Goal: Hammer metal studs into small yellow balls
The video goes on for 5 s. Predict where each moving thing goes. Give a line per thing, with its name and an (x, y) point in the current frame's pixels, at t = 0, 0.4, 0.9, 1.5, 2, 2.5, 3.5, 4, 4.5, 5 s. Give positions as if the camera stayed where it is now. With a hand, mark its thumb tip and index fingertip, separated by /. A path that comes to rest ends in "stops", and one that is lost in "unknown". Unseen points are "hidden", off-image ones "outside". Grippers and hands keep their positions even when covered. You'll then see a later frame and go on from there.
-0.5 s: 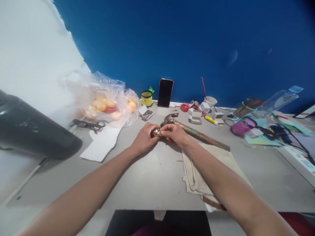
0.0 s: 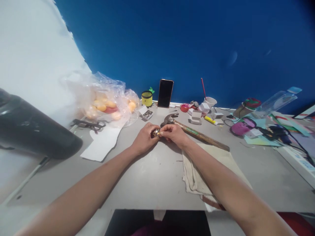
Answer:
small yellow ball with metal studs: (157, 132) (156, 132) (156, 133) (157, 131) (158, 129) (156, 131) (150, 125) (151, 126) (150, 127) (150, 125)
claw hammer with wooden handle: (193, 132) (193, 132) (193, 132) (193, 132) (193, 132) (193, 132) (193, 132) (190, 124) (187, 127) (192, 126)
left hand: (160, 136)/(161, 132) (159, 136)/(160, 132) (158, 137)/(161, 134) (162, 136)/(162, 129) (164, 136)/(163, 127) (158, 131)/(160, 128) (154, 130)/(153, 121) (156, 131)/(154, 126) (155, 132)/(154, 128) (156, 129)/(152, 123)
right hand: (159, 134)/(161, 134) (159, 135)/(162, 134) (158, 134)/(161, 134) (162, 126)/(165, 129) (162, 125)/(164, 130) (158, 129)/(163, 133) (174, 123)/(177, 120) (170, 119)/(170, 115) (169, 119)/(169, 116) (173, 120)/(174, 114)

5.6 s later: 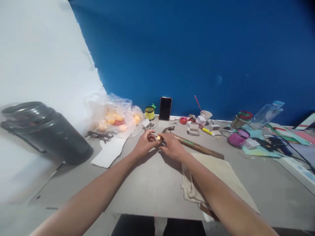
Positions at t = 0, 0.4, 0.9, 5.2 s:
small yellow ball with metal studs: (157, 138) (161, 138) (165, 135) (174, 133)
black thermos flask: (54, 136) (54, 136) (51, 136) (45, 140)
left hand: (160, 143)/(156, 133) (149, 143)/(148, 130) (81, 134)/(5, 124) (72, 137)/(26, 130)
right hand: (162, 145)/(159, 136) (162, 143)/(162, 138) (163, 140)/(164, 134) (171, 135)/(173, 131)

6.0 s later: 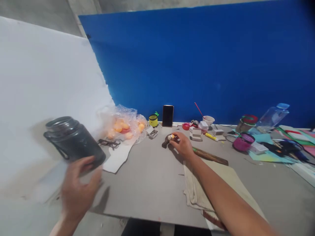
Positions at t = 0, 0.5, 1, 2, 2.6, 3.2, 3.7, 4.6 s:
small yellow ball with metal studs: (172, 137) (163, 141) hidden hidden hidden hidden hidden hidden
left hand: (103, 162)/(93, 158) (161, 142)/(160, 139) (151, 132)/(152, 133) (154, 129)/(154, 131) (153, 131)/(153, 134) (157, 133)/(156, 135) unknown
right hand: (171, 142)/(171, 137) (164, 146)/(164, 141) (173, 142)/(171, 142) (173, 143)/(171, 143) (172, 144)/(170, 144) (171, 143)/(170, 143) (235, 69)/(219, 80) (164, 139)/(164, 139)

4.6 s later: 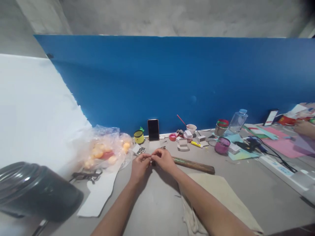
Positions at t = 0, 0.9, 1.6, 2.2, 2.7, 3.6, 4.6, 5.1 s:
small yellow ball with metal studs: hidden (148, 157) (149, 160) (150, 163) stops
left hand: (152, 158)/(152, 159) (154, 161)/(151, 153) (154, 161)/(151, 157) (157, 164)/(154, 162) (156, 165)/(154, 165) (156, 165)/(154, 167) (150, 165)/(150, 164) (151, 165)/(152, 164)
right hand: (153, 158)/(153, 159) (156, 156)/(158, 155) (156, 159)/(157, 159) (153, 164)/(154, 163) (152, 166)/(153, 165) (152, 167)/(153, 165) (149, 166)/(152, 164) (148, 164)/(154, 163)

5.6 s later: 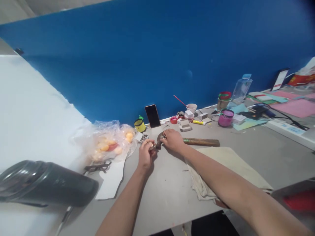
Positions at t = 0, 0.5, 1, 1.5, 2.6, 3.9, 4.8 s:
claw hammer with wooden handle: (187, 141) (187, 141) (186, 132) (179, 132) (179, 131) (192, 141) (192, 141)
left hand: (152, 143)/(152, 143) (147, 140)/(148, 140) (152, 146)/(149, 138) (155, 146)/(152, 141) (159, 147)/(156, 145) (144, 138)/(145, 141) (156, 145)/(157, 147)
right hand: (162, 139)/(164, 137) (164, 142)/(167, 137) (165, 130)/(166, 126) (160, 131)/(160, 130) (159, 134)/(156, 132) (169, 143)/(166, 137) (155, 145)/(156, 146)

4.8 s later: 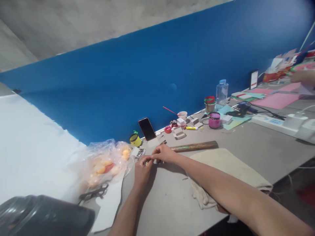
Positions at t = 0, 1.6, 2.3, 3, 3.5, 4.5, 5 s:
left hand: (153, 158)/(154, 160) (154, 161)/(150, 153) (154, 159)/(152, 153) (156, 159)/(154, 153) (155, 159)/(155, 154) (152, 160)/(151, 155) (155, 157)/(152, 152)

